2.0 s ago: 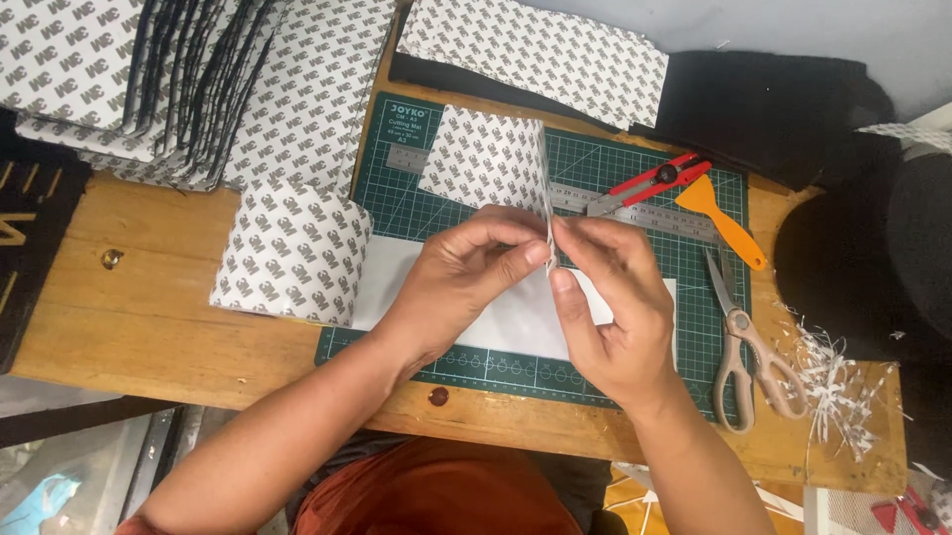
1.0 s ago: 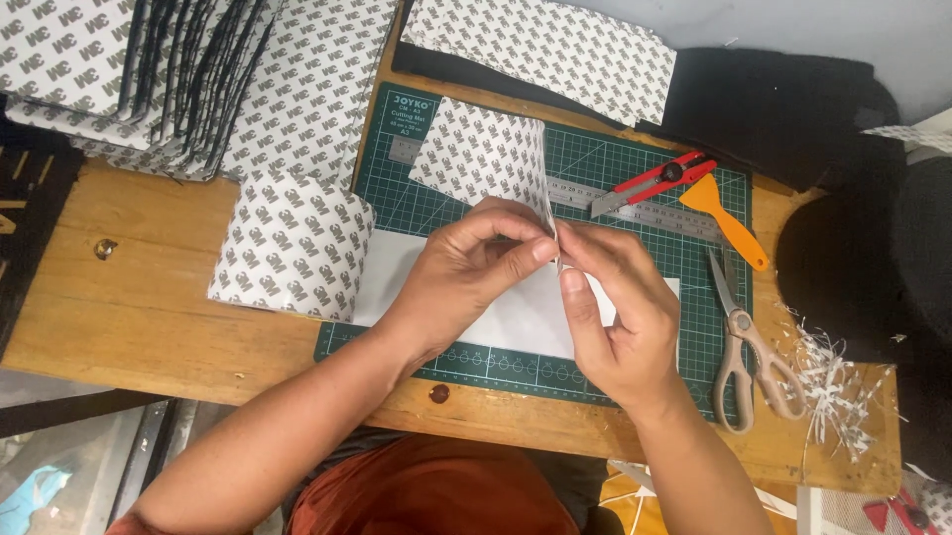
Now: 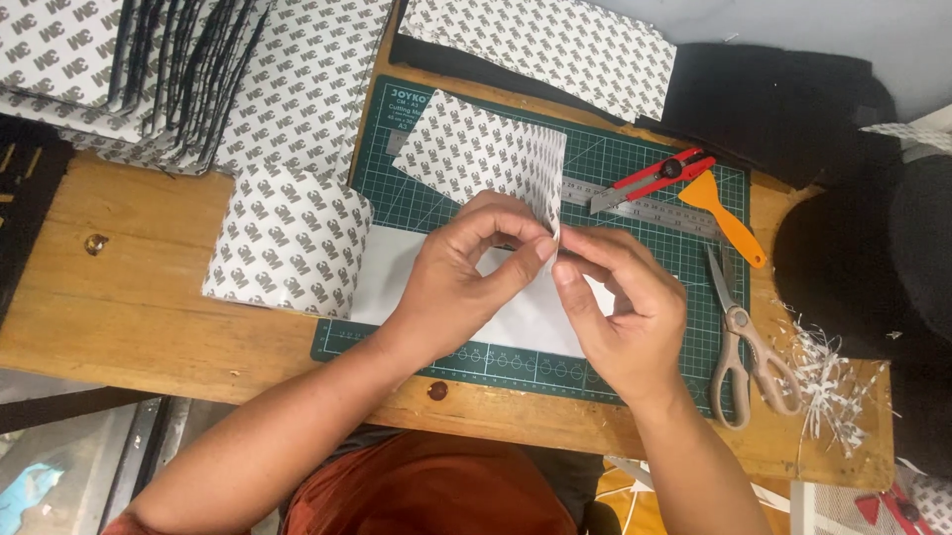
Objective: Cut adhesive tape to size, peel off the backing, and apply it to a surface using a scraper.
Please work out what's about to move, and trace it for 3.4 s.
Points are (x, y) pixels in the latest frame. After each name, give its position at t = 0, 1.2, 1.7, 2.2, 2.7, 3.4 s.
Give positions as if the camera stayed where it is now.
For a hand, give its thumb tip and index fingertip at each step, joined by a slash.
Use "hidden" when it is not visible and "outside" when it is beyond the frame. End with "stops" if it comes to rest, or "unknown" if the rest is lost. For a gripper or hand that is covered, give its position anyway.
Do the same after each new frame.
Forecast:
3M-printed adhesive tape strip: (524, 163) (530, 166) (533, 170) (560, 193) (590, 184) (608, 176)
3M-printed backing paper: (503, 158) (501, 159) (501, 163) (507, 163) (531, 169) (494, 136)
left hand: (552, 249)/(549, 240) (534, 246)/(535, 225) (510, 227)/(545, 215) (520, 225)/(523, 201) (499, 190)/(502, 185) (307, 79)/(308, 75)
right hand: (564, 268)/(568, 235) (588, 248)/(581, 222) (594, 246)/(585, 223) (597, 240)/(590, 215) (635, 227)/(627, 202) (756, 234)/(755, 212)

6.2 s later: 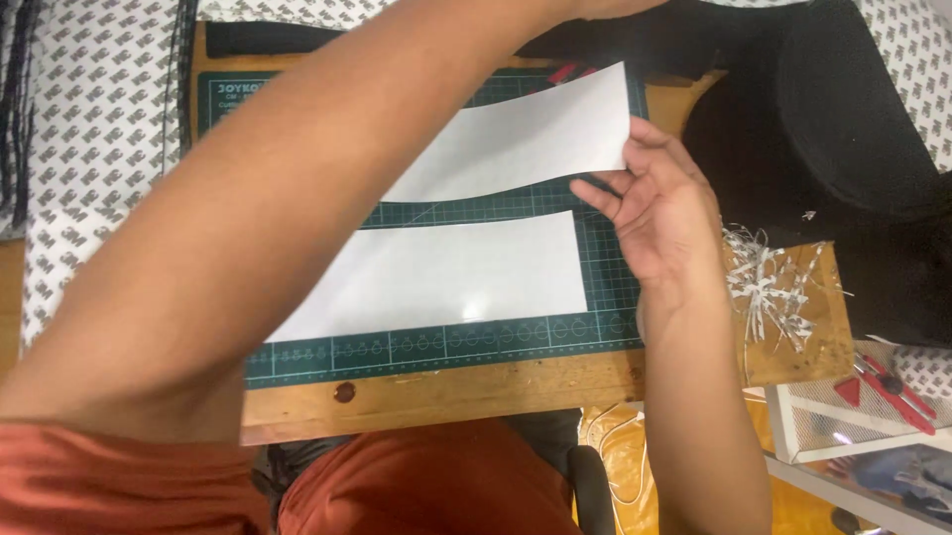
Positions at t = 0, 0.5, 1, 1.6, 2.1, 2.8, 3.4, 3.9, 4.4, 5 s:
3M-printed adhesive tape strip: (483, 149) (518, 148) (530, 178) (467, 213) (388, 207) (339, 202) (380, 275) (398, 234) (405, 236) (428, 251)
right hand: (635, 153)/(631, 129) (667, 145)/(679, 114) (745, 181)/(745, 112) (718, 181)/(726, 137) (673, 180)/(651, 150) (599, 193)/(617, 179) (643, 215)/(692, 216) (635, 217)/(670, 210) (623, 223)/(653, 207) (621, 242)/(652, 213)

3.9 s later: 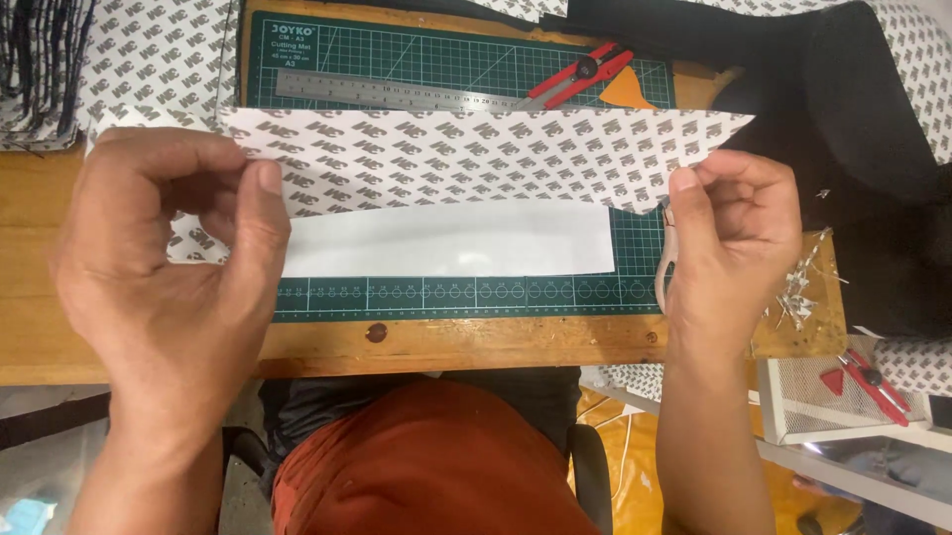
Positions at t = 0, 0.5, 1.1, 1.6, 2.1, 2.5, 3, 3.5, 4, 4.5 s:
3M-printed adhesive tape strip: (476, 156) (477, 163) (489, 186) (489, 193) (477, 197) (473, 192) (476, 216) (474, 222) stops
left hand: (261, 158)/(236, 166) (280, 188)/(256, 180) (310, 213)/(289, 201) (312, 213)/(303, 202) (314, 218)/(304, 202) (313, 221)/(304, 209) (334, 231)/(329, 215) (345, 233)/(331, 215) stops
right hand: (682, 171)/(717, 164) (670, 177)/(700, 162) (661, 200)/(695, 173) (647, 208)/(664, 192) (627, 213)/(643, 192) (623, 223)/(638, 193) (613, 242)/(622, 212) (610, 253)/(616, 221) (611, 253)/(632, 207) (609, 255)/(626, 211)

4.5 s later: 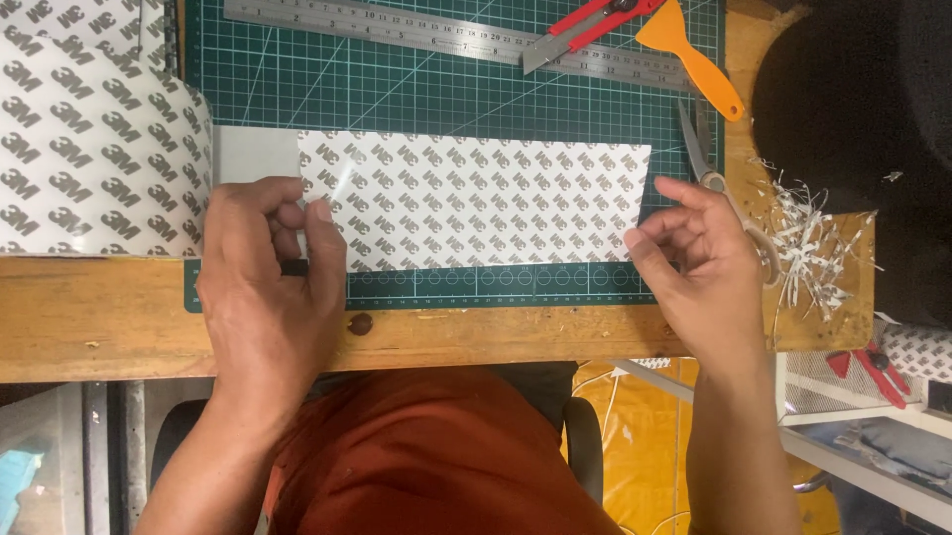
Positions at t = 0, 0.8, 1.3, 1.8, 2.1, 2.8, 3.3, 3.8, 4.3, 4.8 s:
3M-printed adhesive tape strip: (473, 201) (476, 199) (479, 198) (478, 196) (476, 199) (481, 199) (483, 197) (483, 197) (488, 196) (497, 196)
left hand: (314, 207)/(297, 186) (313, 203)/(299, 183) (312, 202)/(305, 186) (315, 200)/(302, 182) (316, 199)/(304, 182) (319, 199)/(306, 180) (319, 199)/(308, 180) (321, 197)/(307, 181) stops

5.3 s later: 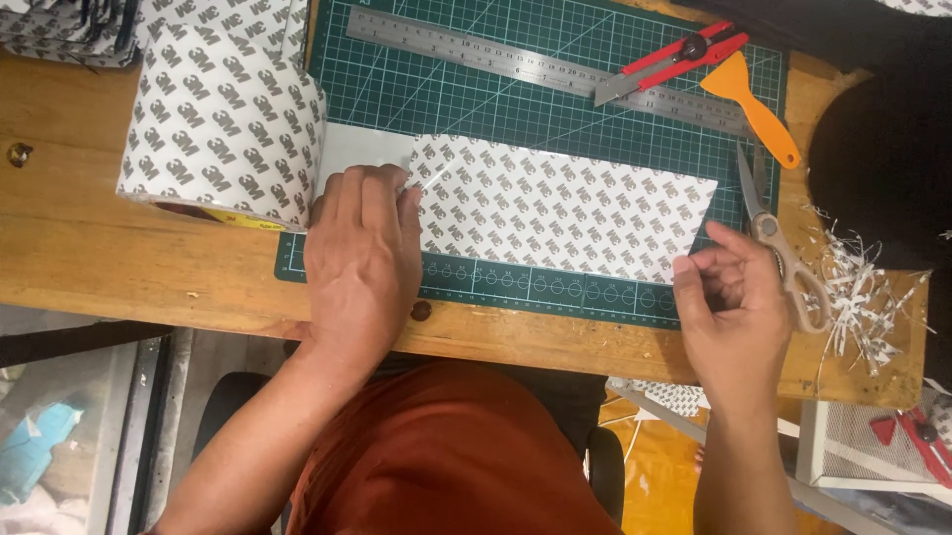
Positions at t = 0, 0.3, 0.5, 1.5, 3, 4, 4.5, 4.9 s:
right hand: (681, 264)/(712, 230) (682, 263)/(710, 222) (682, 268)/(705, 222) (676, 285)/(711, 225) (669, 281)/(711, 224) (674, 279)/(715, 218) (672, 278)/(717, 215) (672, 280)/(659, 241)

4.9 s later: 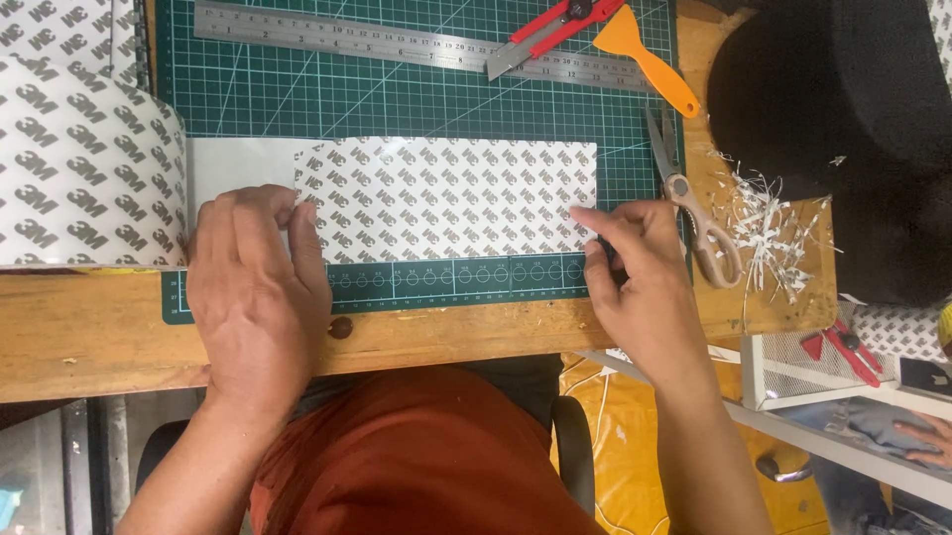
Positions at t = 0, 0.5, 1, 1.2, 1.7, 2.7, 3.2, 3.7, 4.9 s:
left hand: (299, 207)/(288, 206) (301, 203)/(289, 207) (304, 199)/(288, 203) (304, 199)/(288, 200) (303, 198)/(290, 199) (309, 203)/(285, 196) (279, 218)/(302, 188) (402, 232)/(381, 162) (446, 298)/(397, 178)
right hand: (593, 248)/(574, 211) (596, 250)/(584, 206) (569, 235)/(589, 212) (573, 236)/(572, 187) (577, 245)/(556, 189) (557, 239)/(556, 192) (560, 240)/(556, 191) (573, 233)/(573, 197) (559, 225)/(569, 164)

